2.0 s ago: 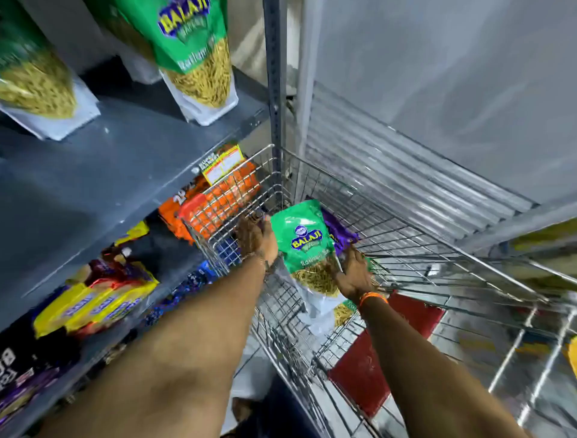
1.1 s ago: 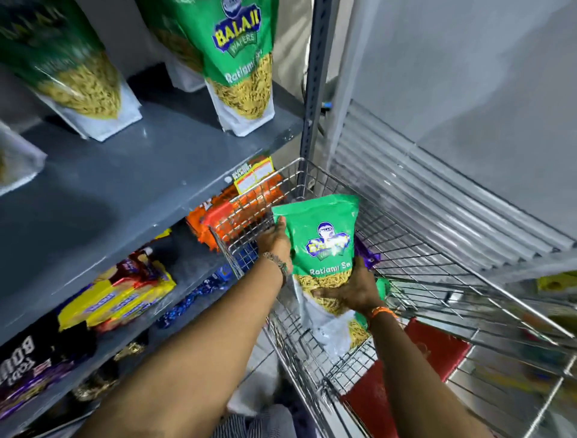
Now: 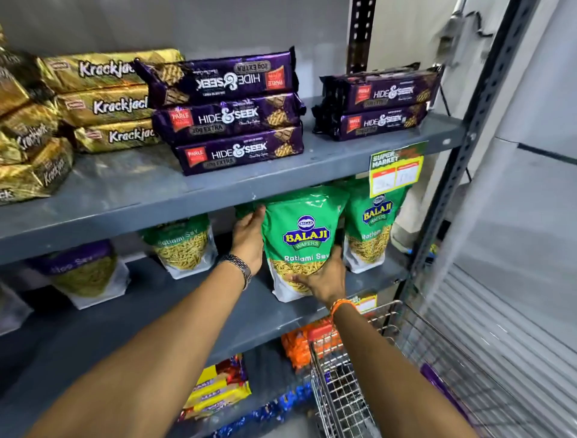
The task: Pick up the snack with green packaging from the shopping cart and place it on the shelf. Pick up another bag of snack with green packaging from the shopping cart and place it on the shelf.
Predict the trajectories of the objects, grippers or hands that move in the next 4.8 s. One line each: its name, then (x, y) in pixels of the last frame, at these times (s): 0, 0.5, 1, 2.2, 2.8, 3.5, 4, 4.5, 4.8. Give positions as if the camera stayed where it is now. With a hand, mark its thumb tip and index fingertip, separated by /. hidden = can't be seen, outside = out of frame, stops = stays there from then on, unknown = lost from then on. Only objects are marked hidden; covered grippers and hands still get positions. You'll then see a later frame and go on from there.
green Balaji Ratlami Sev bag: outside outside outside outside outside (416, 382) (283, 260) (248, 254) (249, 255)
left hand: (263, 210)/(275, 211) (265, 216)/(266, 216) (339, 312)/(336, 306) outside (459, 434)/outside (408, 323)/(431, 341) (233, 226)/(241, 230) (199, 220)/(204, 225) (198, 226)/(205, 224)
right hand: (286, 277)/(320, 251) (295, 277)/(332, 247) (412, 411)/(458, 397) outside outside outside/(449, 430) (264, 353)/(304, 301) (219, 314)/(258, 271) (218, 311)/(256, 269)

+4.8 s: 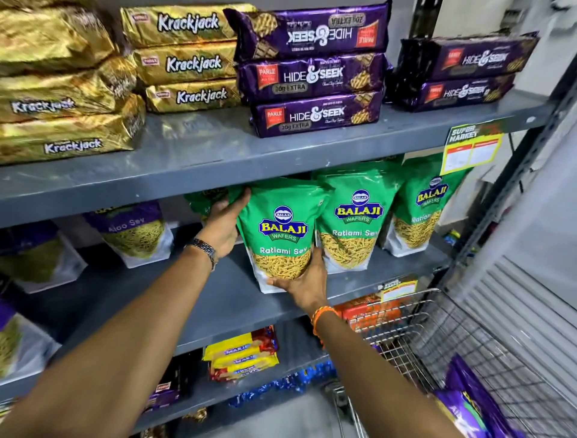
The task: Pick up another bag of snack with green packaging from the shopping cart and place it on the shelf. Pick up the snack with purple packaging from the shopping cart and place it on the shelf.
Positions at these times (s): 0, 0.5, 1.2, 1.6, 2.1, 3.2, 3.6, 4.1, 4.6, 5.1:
purple Balaji Aloo Sev bag: (469, 405) (469, 405) (469, 405) (466, 418) (486, 430) (215, 284) (121, 278) (90, 283) (94, 284) (96, 283)
left hand: (251, 195)/(257, 195) (277, 231)/(255, 228) (435, 428)/(425, 410) outside/(413, 396) outside/(417, 412) (212, 360)/(201, 304) (134, 339)/(115, 290) (61, 257)/(40, 277) (123, 332)/(95, 300) (128, 347)/(100, 306)
right hand: (266, 281)/(303, 244) (348, 311)/(379, 287) outside (488, 430)/outside outside (257, 237)/(256, 258) (155, 231)/(156, 240) (134, 222)/(125, 226) (125, 235)/(121, 233) (128, 224)/(119, 239)

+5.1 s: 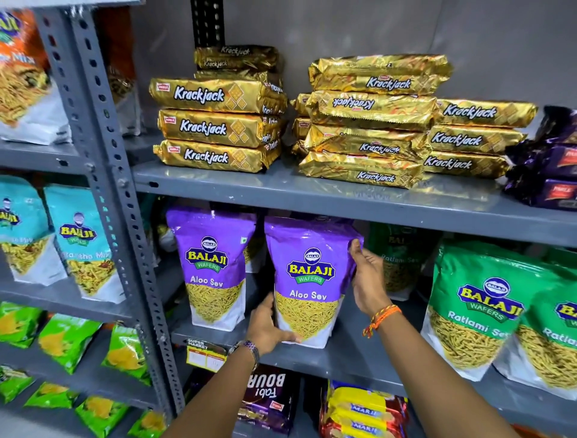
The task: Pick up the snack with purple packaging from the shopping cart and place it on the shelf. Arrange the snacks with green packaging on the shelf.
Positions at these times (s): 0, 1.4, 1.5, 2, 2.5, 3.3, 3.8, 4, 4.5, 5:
green Balaji Ratlami Sev bag: (550, 325) (550, 325) (550, 325) (550, 325) (550, 325) (550, 325) (550, 325) (550, 325) (550, 325) (537, 316)
green Balaji Ratlami Sev bag: (481, 307) (481, 307) (481, 307) (481, 307) (481, 307) (474, 306) (433, 299) (438, 300) (437, 299) (430, 298)
left hand: (304, 344)/(288, 300) (302, 334)/(285, 298) (303, 334)/(287, 299) (307, 333)/(288, 298) (305, 332)/(282, 298) (430, 339)/(434, 331) (397, 324)/(401, 313) (401, 277)/(408, 275) (405, 255)/(398, 242) (426, 353)/(394, 302)
right hand: (349, 242)/(338, 251) (429, 335)/(441, 327) (408, 345)/(416, 330) (336, 325)/(338, 306) (348, 327)/(351, 307) (468, 365)/(480, 340) (437, 349)/(444, 325) (471, 300)/(468, 289) (481, 274)/(478, 269) (527, 341)/outside

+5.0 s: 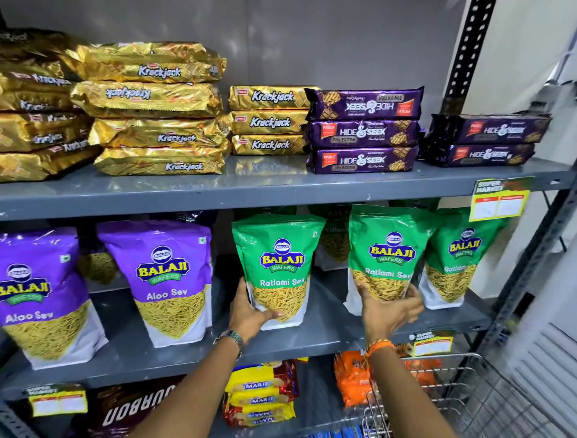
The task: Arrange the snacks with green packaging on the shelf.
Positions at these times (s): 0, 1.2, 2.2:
green Balaji Ratlami Sev bag: (388, 259) (373, 262) (372, 262)
right hand: (356, 284)/(403, 287) (343, 308)/(395, 285) (340, 306)/(395, 283)

